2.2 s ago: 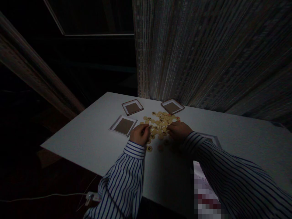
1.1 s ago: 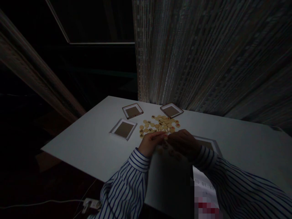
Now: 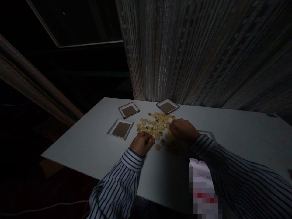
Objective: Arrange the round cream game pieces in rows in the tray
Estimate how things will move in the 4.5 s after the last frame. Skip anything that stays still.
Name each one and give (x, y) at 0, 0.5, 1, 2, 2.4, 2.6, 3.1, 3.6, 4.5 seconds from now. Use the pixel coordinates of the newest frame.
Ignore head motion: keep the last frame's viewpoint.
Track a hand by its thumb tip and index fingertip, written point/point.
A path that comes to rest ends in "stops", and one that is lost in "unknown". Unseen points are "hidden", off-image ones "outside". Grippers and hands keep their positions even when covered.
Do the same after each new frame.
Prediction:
left hand: (153, 140)/(154, 138) (154, 143)/(154, 141) (154, 142)/(154, 137) (150, 135)/(152, 132) (150, 135)/(151, 132) (150, 135)/(151, 132) (149, 135)/(150, 132) stops
right hand: (171, 128)/(170, 127) (171, 127)/(169, 126) (165, 129)/(162, 126) (165, 130)/(164, 130) (168, 131)/(164, 128) (168, 130)/(164, 127) (166, 127)/(165, 126) (165, 127)/(164, 125) (171, 127)/(169, 124)

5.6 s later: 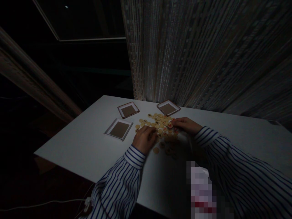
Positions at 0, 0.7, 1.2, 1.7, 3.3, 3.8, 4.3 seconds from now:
round cream game piece with red character: (170, 126) (168, 131) (173, 134) (178, 137) hidden hidden hidden
left hand: (155, 134)/(156, 130) (167, 132)/(166, 129) (173, 135)/(170, 133) (181, 138)/(178, 135) (196, 143)/(197, 144) (193, 151)/(194, 145) (195, 155)/(196, 151)
right hand: (169, 124)/(169, 127) (168, 130)/(167, 132) (176, 132)/(172, 131) (200, 138)/(193, 134) (199, 147)/(193, 146) (199, 152)/(196, 149) (195, 148)/(194, 149)

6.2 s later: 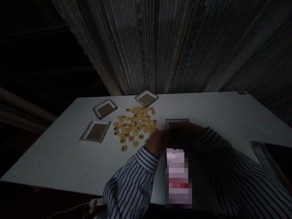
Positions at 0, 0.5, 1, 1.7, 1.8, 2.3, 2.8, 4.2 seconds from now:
left hand: (170, 140)/(171, 133) (169, 140)/(170, 133) (169, 140)/(169, 133) (168, 142)/(170, 133) (168, 141)/(170, 133) (167, 141)/(169, 132) (166, 140)/(169, 132) (143, 148)/(144, 142)

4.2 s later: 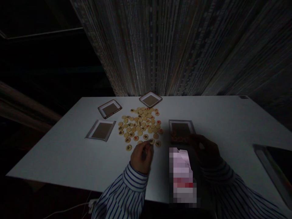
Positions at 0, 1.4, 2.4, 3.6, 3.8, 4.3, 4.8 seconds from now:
left hand: (149, 148)/(149, 142) (151, 149)/(152, 145) (151, 148)/(152, 145) (127, 152)/(127, 148) (128, 151)/(128, 146) (149, 129)/(152, 126) (151, 130)/(154, 127)
right hand: (190, 140)/(187, 137) (190, 140)/(187, 137) (190, 140)/(187, 138) (188, 141)/(185, 138) (183, 139)/(180, 135) (171, 132)/(169, 129) (160, 132)/(163, 130)

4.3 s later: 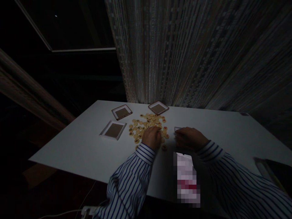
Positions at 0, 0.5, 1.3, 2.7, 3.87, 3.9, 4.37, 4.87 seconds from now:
round cream game piece with red character: (167, 136) (167, 137) (168, 133) (182, 131) (185, 131) (185, 131) hidden hidden
left hand: (159, 132)/(161, 130) (159, 134)/(162, 131) (159, 132)/(162, 130) (181, 131)/(181, 130) (175, 138)/(178, 134) (175, 138)/(178, 133) (176, 139)/(177, 134) (177, 138)/(178, 135)
right hand: (177, 136)/(175, 134) (167, 136)/(169, 136) (168, 134)/(169, 132) (182, 133)/(179, 129) (186, 131)/(185, 131) (186, 131)/(184, 130) (188, 139)/(185, 136) (183, 138)/(185, 140)

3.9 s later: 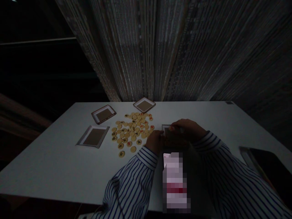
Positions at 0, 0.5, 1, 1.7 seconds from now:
right hand: (172, 129)/(171, 128) (175, 137)/(172, 133) (170, 137)/(172, 138) (170, 137)/(172, 139)

